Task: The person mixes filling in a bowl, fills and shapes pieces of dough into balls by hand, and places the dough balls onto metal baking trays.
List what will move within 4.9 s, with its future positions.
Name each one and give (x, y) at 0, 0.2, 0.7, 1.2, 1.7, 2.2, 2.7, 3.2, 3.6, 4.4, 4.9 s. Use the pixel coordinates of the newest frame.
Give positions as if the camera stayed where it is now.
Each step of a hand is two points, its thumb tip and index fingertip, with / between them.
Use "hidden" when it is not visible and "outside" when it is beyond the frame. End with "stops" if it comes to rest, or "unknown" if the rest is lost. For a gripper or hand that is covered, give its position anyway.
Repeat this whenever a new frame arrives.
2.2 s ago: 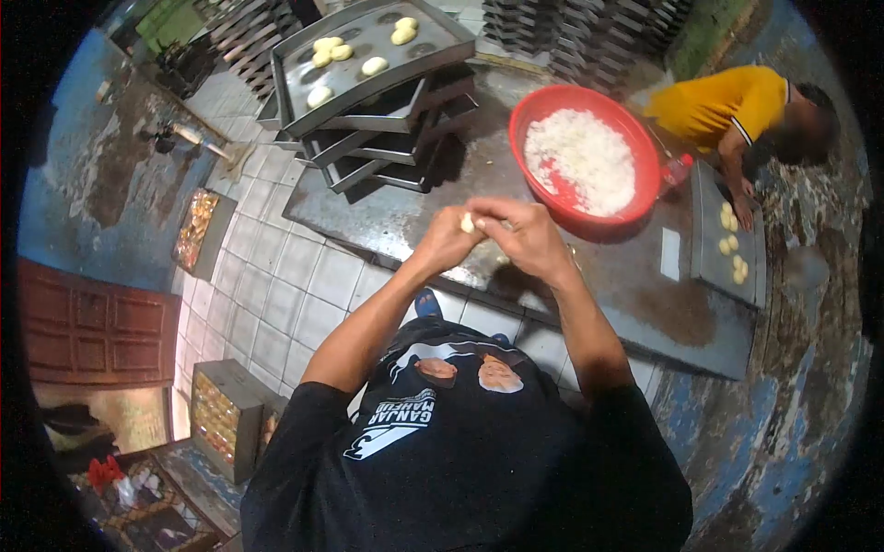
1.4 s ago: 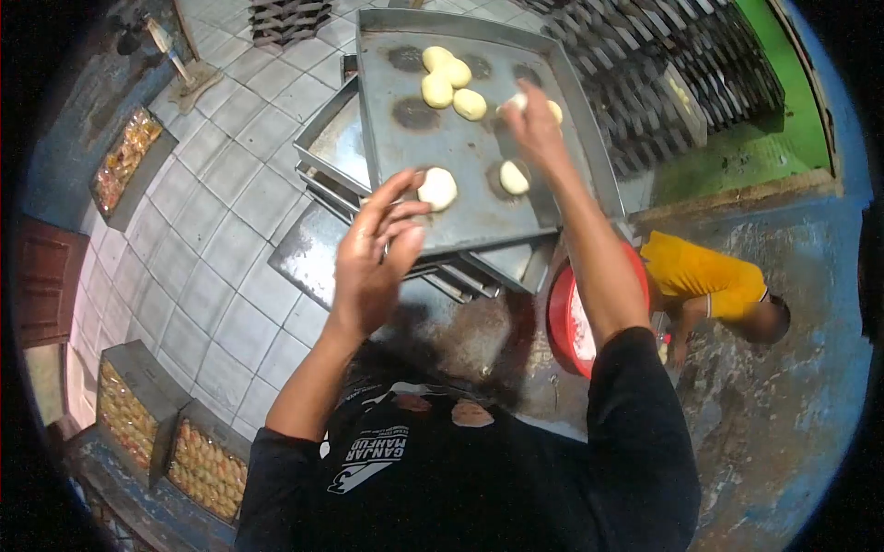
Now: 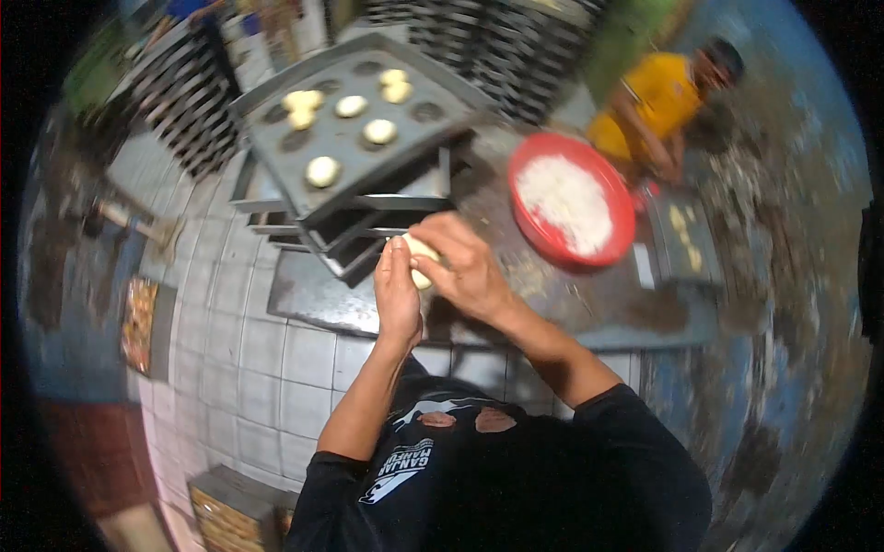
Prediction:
pale dough ball: (418, 259) (498, 317) (494, 320) (489, 232) (500, 224) (566, 248) (576, 292) (573, 307) (534, 297) (384, 99) (410, 104)
left hand: (398, 242)/(417, 238) (495, 292)/(503, 308) (510, 323)/(511, 308) (508, 235)/(498, 214) (520, 224)/(510, 207) (576, 253)/(567, 237) (602, 302)/(589, 286) (603, 306)/(590, 279) (559, 293)/(538, 259) (321, 169)/(293, 131) (339, 190)/(324, 151)
right hand: (416, 262)/(418, 238) (510, 317)/(508, 309) (516, 310)/(514, 300) (532, 225)/(532, 220) (542, 238)/(541, 233) (588, 269)/(585, 241) (609, 307)/(604, 291) (598, 295)/(589, 279) (562, 289)/(546, 257) (358, 99)/(370, 90) (397, 100)/(414, 80)

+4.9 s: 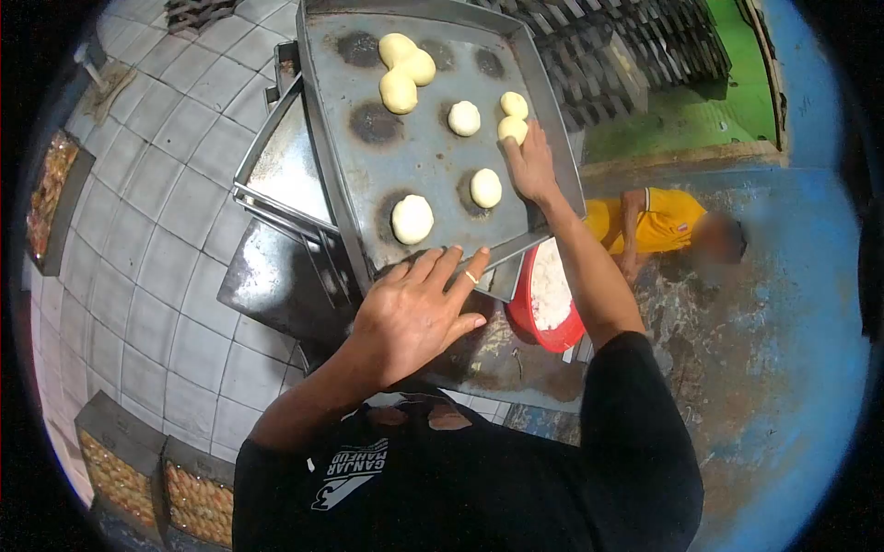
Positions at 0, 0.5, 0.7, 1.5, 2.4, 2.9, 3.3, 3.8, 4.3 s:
pale dough ball: (547, 194) (535, 180) stops
pale dough ball: (512, 130) (512, 130) (510, 134) (536, 393) (507, 312) (530, 303) (531, 339) (526, 362) (492, 357)
left hand: (474, 320)/(480, 252) (475, 320)/(469, 262) (478, 320)/(470, 267) (566, 402)/(558, 402) (534, 326)/(531, 304) (551, 314)/(553, 294) (563, 373)/(568, 352) (588, 406)/(582, 390) (572, 418)/(562, 402)
right hand: (509, 139)/(531, 122) (554, 109)/(533, 118) (516, 137)/(524, 139) (554, 419)/(552, 406) (518, 284)/(515, 280) (564, 315)/(565, 300) (571, 360)/(579, 345) (573, 406)/(584, 395) (585, 411)/(594, 394)

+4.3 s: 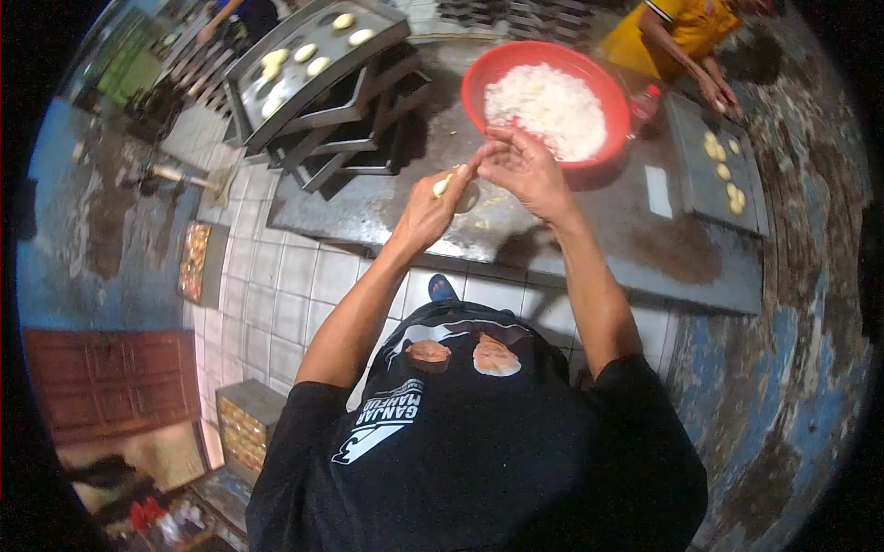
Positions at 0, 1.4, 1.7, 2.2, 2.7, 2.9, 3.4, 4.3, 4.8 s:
pale dough ball: (443, 185) hidden (324, 18) stops
pale dough ball: (343, 21) (343, 21) (343, 21) (341, 25) (369, 137) (438, 166) (451, 185) (448, 111) (503, 112)
left hand: (474, 181)/(474, 173) (246, 98)/(249, 85) (257, 104)/(254, 89) (245, 101)/(242, 92) (353, 115)/(372, 128) (415, 137)/(431, 158) (462, 192)/(466, 180) (458, 115)/(452, 97) (517, 119)/(503, 105)
right hand: (490, 161)/(492, 130) (313, 24)/(320, 18) (297, 5)/(310, 18) (336, 27)/(344, 23) (365, 135)/(370, 118) (435, 171)/(439, 161) (462, 147)/(461, 142) (506, 111)/(506, 111) (511, 124)/(509, 93)

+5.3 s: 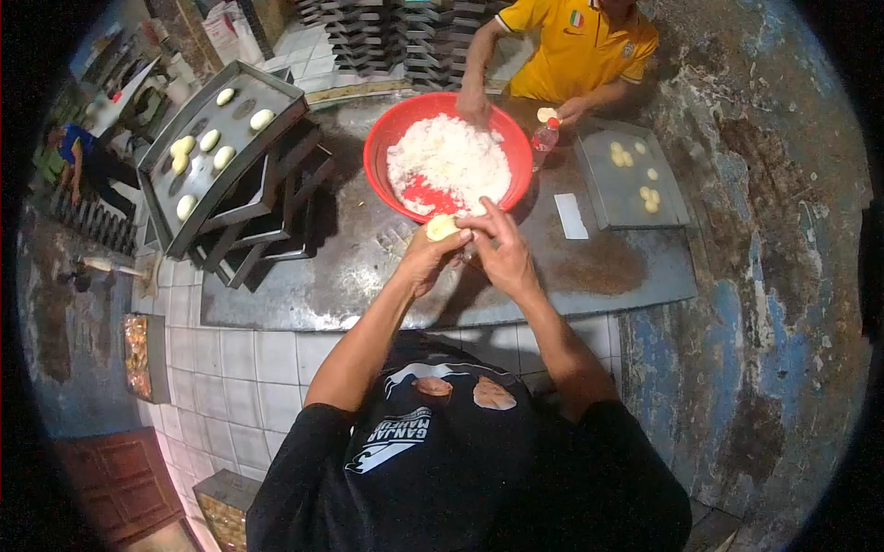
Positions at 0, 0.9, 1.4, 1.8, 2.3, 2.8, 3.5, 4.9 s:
pale dough ball: (443, 228) (346, 283) (203, 227) (240, 108) stops
pale dough ball: (180, 163) (180, 163) (180, 163) (180, 163) (180, 163) (179, 164) (320, 268) (350, 182)
left hand: (468, 234)/(468, 226) (371, 272)/(355, 235) (186, 206)/(207, 185) (166, 211)/(161, 195) (163, 219)/(165, 199) (162, 215)/(163, 203) (293, 240)/(311, 256) (362, 185)/(354, 169)
right hand: (474, 233)/(479, 204) (361, 281)/(340, 252) (197, 201)/(196, 209) (235, 116)/(243, 96) (225, 95)/(242, 83) (174, 167)/(188, 155) (320, 269)/(324, 253) (431, 190)/(429, 188)

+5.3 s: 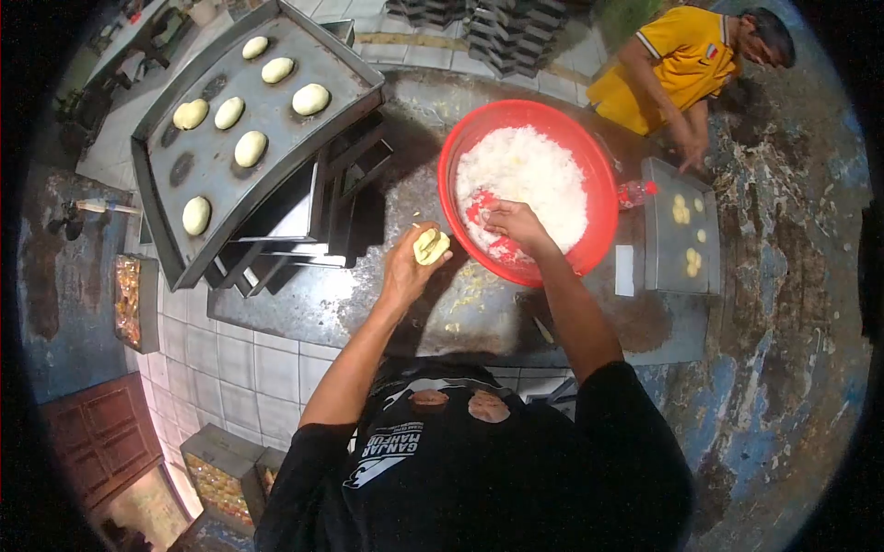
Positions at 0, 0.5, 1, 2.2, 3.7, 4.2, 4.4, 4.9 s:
pale dough ball: (431, 247) (516, 274) (507, 284) (387, 378) (179, 172) stops
pale dough ball: (196, 110) (196, 110) (196, 110) (196, 110) (198, 113) (182, 191) (278, 305) (443, 337)
left hand: (448, 254)/(435, 231) (527, 289)/(510, 262) (533, 302)/(518, 276) (427, 402)/(423, 364) (157, 144)/(160, 124) (154, 182)/(182, 158) (252, 279)/(278, 300) (415, 329)/(406, 309)
right hand: (488, 216)/(484, 213) (526, 320)/(521, 290) (526, 311)/(536, 279) (427, 429)/(415, 394) (193, 117)/(201, 84) (171, 218)/(176, 182) (273, 323)/(268, 300) (447, 344)/(449, 332)

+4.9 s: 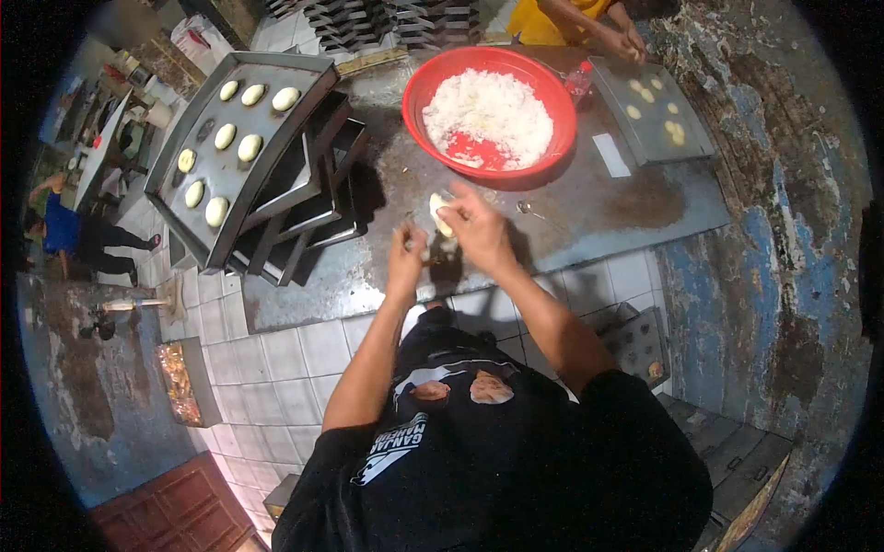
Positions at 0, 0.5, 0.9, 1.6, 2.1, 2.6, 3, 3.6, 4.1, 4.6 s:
pale dough ball: (442, 214) (399, 164) (401, 148) (469, 188) (463, 230) (363, 249) (213, 246) (173, 176) stops
left hand: (421, 229)/(412, 223) (418, 166)/(402, 145) (414, 147)/(400, 132) (490, 200)/(472, 173) (492, 216)/(479, 191) (337, 232)/(358, 202) (178, 241)/(199, 213) (191, 339)/(188, 334) (172, 319)/(168, 311) (197, 257)/(207, 254)
right hand: (445, 212)/(445, 206) (440, 127)/(441, 121) (438, 117)/(437, 120) (481, 176)/(485, 153) (491, 222)/(491, 192) (370, 260)/(367, 223) (187, 231)/(195, 245) (168, 183)/(166, 168) (149, 180)/(162, 176) (183, 256)/(180, 248)

